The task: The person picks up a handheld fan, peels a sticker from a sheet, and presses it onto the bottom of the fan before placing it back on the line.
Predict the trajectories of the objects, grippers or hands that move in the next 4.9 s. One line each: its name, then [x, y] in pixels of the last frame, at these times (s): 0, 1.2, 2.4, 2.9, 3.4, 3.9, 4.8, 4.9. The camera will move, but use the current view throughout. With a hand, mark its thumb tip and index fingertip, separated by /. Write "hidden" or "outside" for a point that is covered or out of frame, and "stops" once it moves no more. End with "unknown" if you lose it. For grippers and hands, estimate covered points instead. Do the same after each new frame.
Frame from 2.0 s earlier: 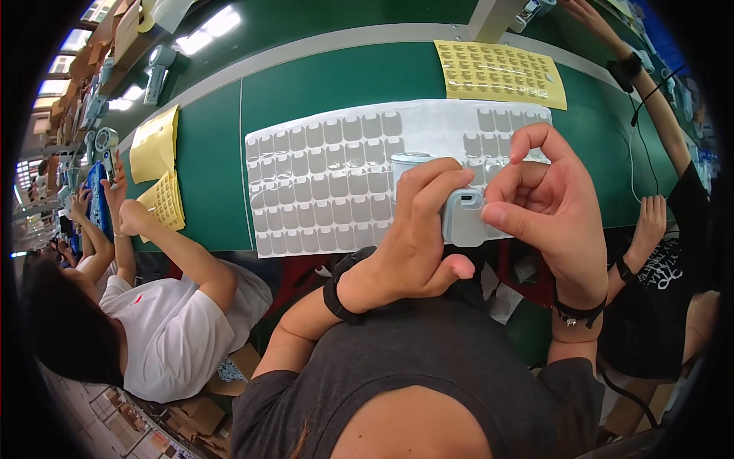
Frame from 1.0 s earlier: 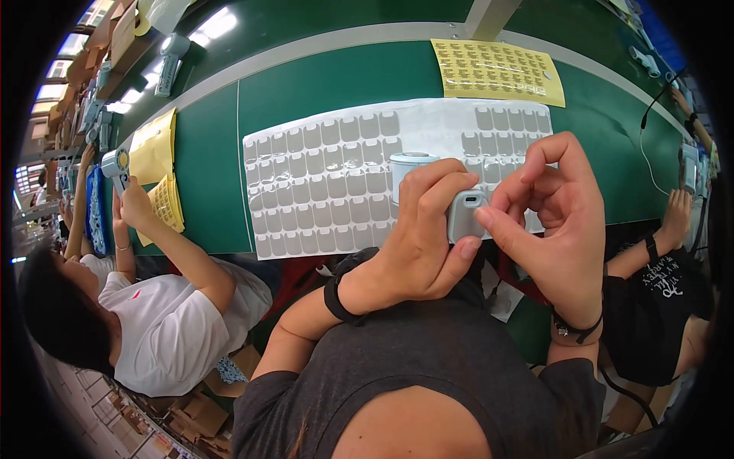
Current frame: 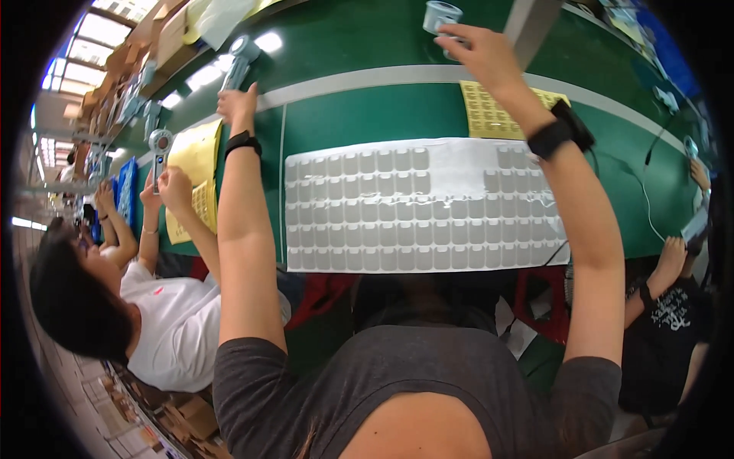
light blue handheld fan: [445, 28] [480, 58] hidden hidden hidden hidden hidden hidden
light blue handheld fan: [237, 65] [401, 122] [455, 218] [455, 216] [464, 212] [468, 214] [428, 42] [426, 34]
light blue handheld fan: [150, 118] [150, 118] [150, 118] [150, 118] [150, 118] [150, 118] [231, 69] [231, 70]
gray sticker: hidden [492, 183] [477, 247] [480, 245] [476, 241] [474, 244] hidden hidden
left hand: [251, 85]/[218, 93] [381, 119]/[349, 83] [487, 279]/[475, 200] [487, 269]/[480, 202] [481, 253]/[481, 202] [482, 255]/[483, 205] [250, 87]/[221, 92] [245, 93]/[217, 103]
right hand: [441, 40]/[442, 32] [504, 187]/[504, 177] [486, 240]/[520, 204] [488, 236]/[525, 203] [489, 238]/[527, 203] [487, 232]/[520, 199] [425, 63]/[423, 55] [417, 61]/[418, 51]

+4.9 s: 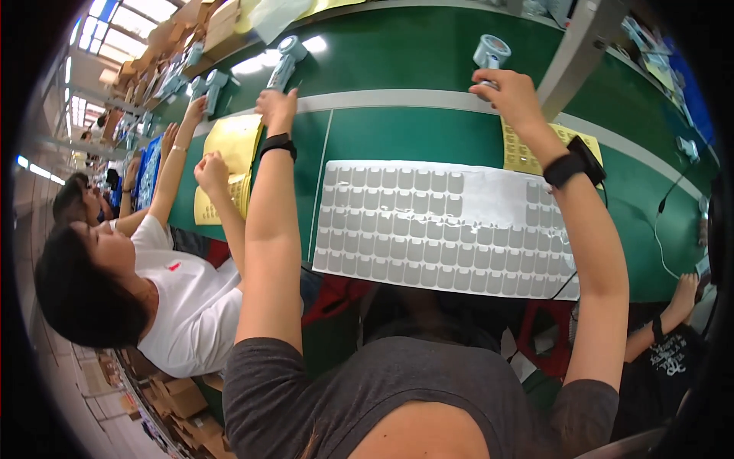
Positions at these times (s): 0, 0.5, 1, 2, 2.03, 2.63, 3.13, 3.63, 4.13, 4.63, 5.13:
light blue handheld fan: [490, 63] [525, 98] [525, 98] [525, 98] [525, 98] hidden hidden hidden hidden hidden hidden
light blue handheld fan: [284, 64] [288, 60] [365, 106] [485, 234] [485, 237] [473, 255] [483, 257] [465, 259] [445, 180] [478, 67] [503, 84]
light blue handheld fan: hidden [280, 86] [280, 86] [280, 86] [280, 86] [280, 86] [280, 86] [280, 86] [280, 86] [287, 65] [324, 76]
gray sticker: hidden hidden [529, 214] [491, 265] [484, 264] [478, 271] [481, 269] [491, 280] hidden hidden hidden
left hand: [294, 90]/[264, 94] [277, 65]/[259, 70] [333, 62]/[332, 56] [467, 302]/[473, 218] [467, 302]/[474, 219] [471, 299]/[478, 224] [486, 288]/[481, 227] [484, 287]/[485, 233] [370, 110]/[352, 91] [299, 86]/[277, 93] [314, 48]/[298, 52]
right hand: [473, 86]/[474, 77] [505, 132]/[508, 128] [540, 217]/[541, 206] [501, 256]/[520, 227] [499, 257]/[520, 227] [491, 266]/[528, 239] [490, 264]/[532, 248] [496, 284]/[483, 223] [500, 184]/[485, 176] [481, 109]/[481, 91] [526, 190]/[527, 174]

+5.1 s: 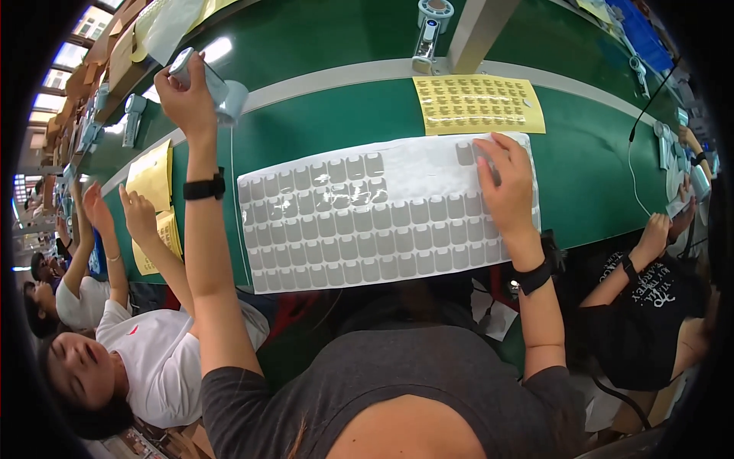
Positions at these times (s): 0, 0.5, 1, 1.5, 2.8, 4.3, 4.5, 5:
light blue handheld fan: [210, 88] [385, 182] [407, 271] [402, 260] [421, 266] [404, 3] [398, 9] [438, 32]
light blue handheld fan: [132, 118] [132, 118] [132, 118] [132, 118] [132, 118] [198, 66] [204, 67] [199, 83]
gray sticker: [464, 154] [464, 154] [466, 154] [462, 248] [452, 265] hidden hidden hidden
left hand: [201, 53]/[185, 63] [342, 147]/[305, 99] [412, 231]/[379, 164] [456, 280]/[422, 192] [455, 280]/[458, 221] [213, 90]/[180, 104] [210, 91]/[190, 103] [177, 52]/[161, 60]
right hand: [484, 159]/[482, 140] [479, 162]/[478, 150] [480, 159]/[478, 148] [472, 246]/[476, 198] [463, 261]/[501, 215] [398, 45]/[395, 36] [401, 55]/[399, 39] [504, 159]/[503, 141]

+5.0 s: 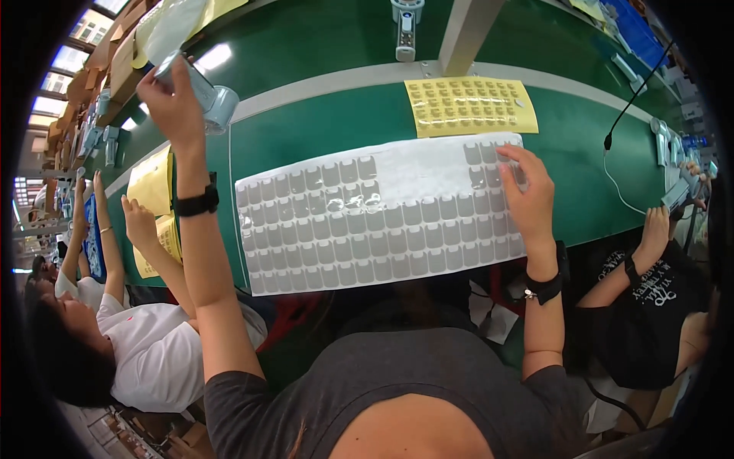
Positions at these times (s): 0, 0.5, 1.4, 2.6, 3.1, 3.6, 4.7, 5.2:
light blue handheld fan: [201, 92] [404, 201] [351, 268] [400, 268] [389, 268] [402, 274] [405, 279] [418, 279]
gray sticker: [473, 154] [473, 154] [473, 154] [473, 154] [476, 158] [491, 238] [443, 276] [448, 271]
left hand: [180, 61]/[164, 68] [378, 183]/[333, 137] [410, 297]/[329, 230] [443, 239]/[383, 190] [445, 247]/[385, 190] [443, 274]/[419, 197] [444, 308]/[453, 227] [457, 276]/[460, 230]
right hand: [498, 165]/[496, 148] [481, 166]/[481, 151] [483, 157]/[483, 142] [489, 158]/[486, 142] [487, 157]/[489, 145] [504, 229]/[509, 205] [454, 265]/[497, 215] [458, 261]/[499, 220]

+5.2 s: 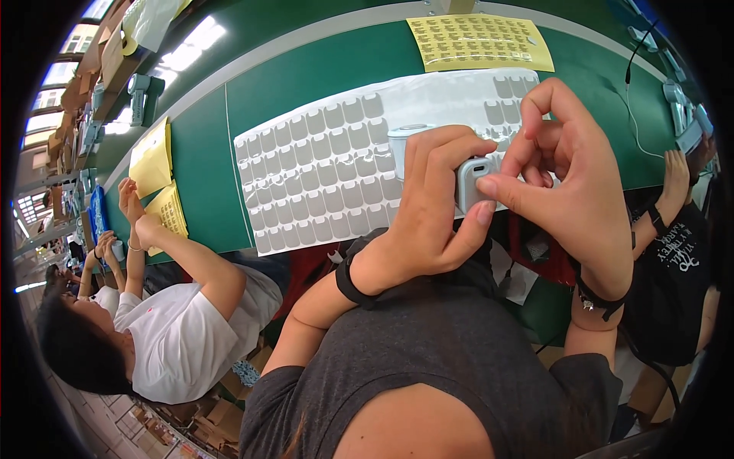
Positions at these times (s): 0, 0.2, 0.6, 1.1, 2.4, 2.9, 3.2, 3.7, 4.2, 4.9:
light blue handheld fan: [445, 170] [442, 182] [436, 184] outside outside outside hidden hidden hidden hidden
light blue handheld fan: [139, 98] [139, 98] [139, 98] [139, 98] [231, 33] [401, 101] [405, 128] [406, 150] [439, 166] [423, 165]
gray sticker: [476, 190] [479, 209] hidden hidden hidden hidden hidden hidden hidden hidden
gray sticker: hidden hidden hidden hidden [510, 95] [510, 95] [513, 97] [530, 82] [476, 181] [456, 181]
left hand: [485, 203]/[484, 146] [476, 202]/[486, 165] [442, 137]/[448, 108] [180, 94]/[169, 106] [193, 22]/[177, 25] [409, 119]/[363, 82] [435, 168]/[371, 117] [456, 180]/[381, 128] [458, 182]/[444, 120] [456, 186]/[447, 128]
right hand: [486, 183]/[527, 133] [485, 198]/[485, 144] [477, 196]/[456, 140] [397, 3]/outside [523, 94]/[522, 87] [523, 93]/[525, 86] [521, 94]/[526, 90] [543, 87]/[543, 82] [486, 169]/[502, 107] [469, 172]/[507, 117]

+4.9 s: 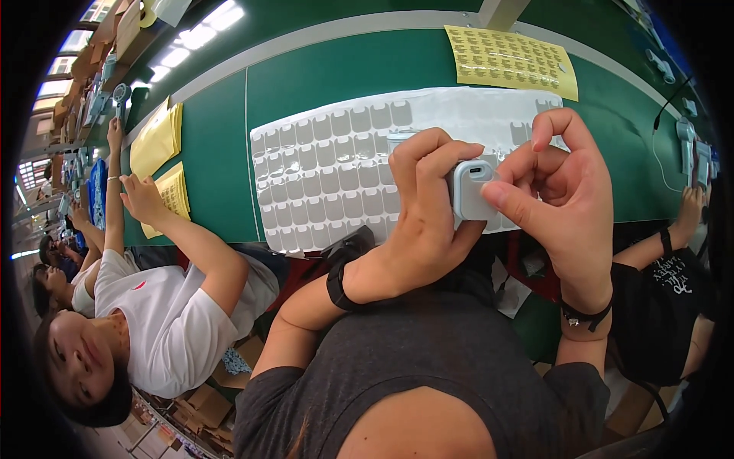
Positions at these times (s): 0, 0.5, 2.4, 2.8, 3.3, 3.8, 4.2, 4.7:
light blue handheld fan: [447, 178] [447, 172] [585, 7] stops
left hand: [471, 199]/[474, 145] [477, 205]/[477, 141] [408, 243]/[445, 206] [445, 301]/[473, 246] outside [431, 200]/[446, 171] [402, 146]/[380, 110] [398, 145]/[379, 108]
right hand: [491, 191]/[533, 144] [485, 185]/[535, 144] [556, 35]/[560, 14] [590, 141]/[589, 133] [587, 138]/[584, 131] [477, 128]/[471, 117] [413, 106]/[409, 100] [409, 102]/[412, 96]

